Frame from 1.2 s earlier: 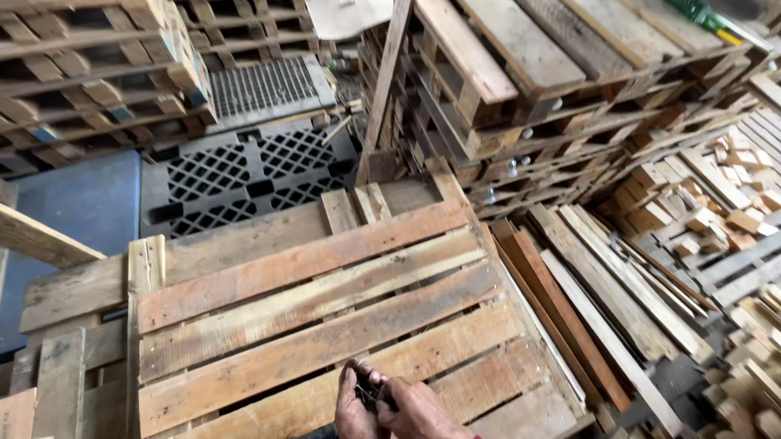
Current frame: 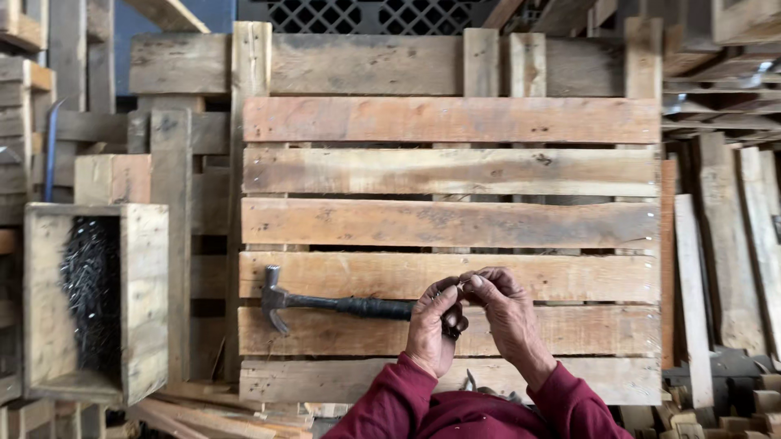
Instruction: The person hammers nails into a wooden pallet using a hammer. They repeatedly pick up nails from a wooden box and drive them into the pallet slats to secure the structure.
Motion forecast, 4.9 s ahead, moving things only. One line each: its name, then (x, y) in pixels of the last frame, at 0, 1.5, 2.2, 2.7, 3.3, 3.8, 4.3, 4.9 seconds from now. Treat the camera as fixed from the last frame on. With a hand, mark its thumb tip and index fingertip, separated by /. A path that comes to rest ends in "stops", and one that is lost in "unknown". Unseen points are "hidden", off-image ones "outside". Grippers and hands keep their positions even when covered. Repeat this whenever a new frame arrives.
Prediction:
claw hammer with black grip: (336, 305) (530, 229) (511, 205) (510, 195) (537, 192) (565, 203) (508, 190) (512, 214)
handful of dark nails: (454, 315) (449, 149) (442, 148) (409, 132) (398, 133) (388, 131) (394, 144) (424, 169)
left hand: (449, 289)/(454, 283) (467, 140)/(467, 130) (477, 143)/(478, 132) (415, 95)/(420, 101) (403, 97)/(398, 92) (394, 98)/(393, 104) (387, 107)/(390, 117) (448, 152)/(443, 145)
right hand: (477, 277)/(472, 274) (521, 268)/(519, 281) (510, 249)/(512, 263) (516, 232)/(520, 243) (552, 225)/(546, 236) (560, 221)/(551, 229) (532, 231)/(534, 241) (508, 257)/(511, 267)

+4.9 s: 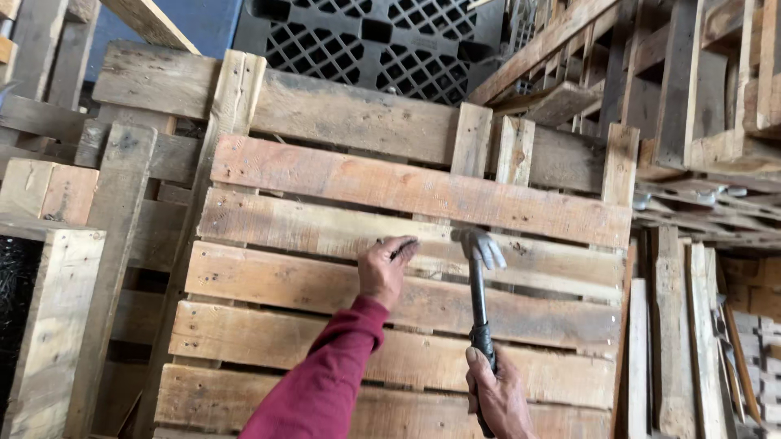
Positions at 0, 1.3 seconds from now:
handful of dark nails: (398, 251) (335, 258)
left hand: (425, 238)/(421, 230) (352, 227)/(352, 216)
right hand: (470, 351)/(471, 358) (503, 336)/(500, 341)

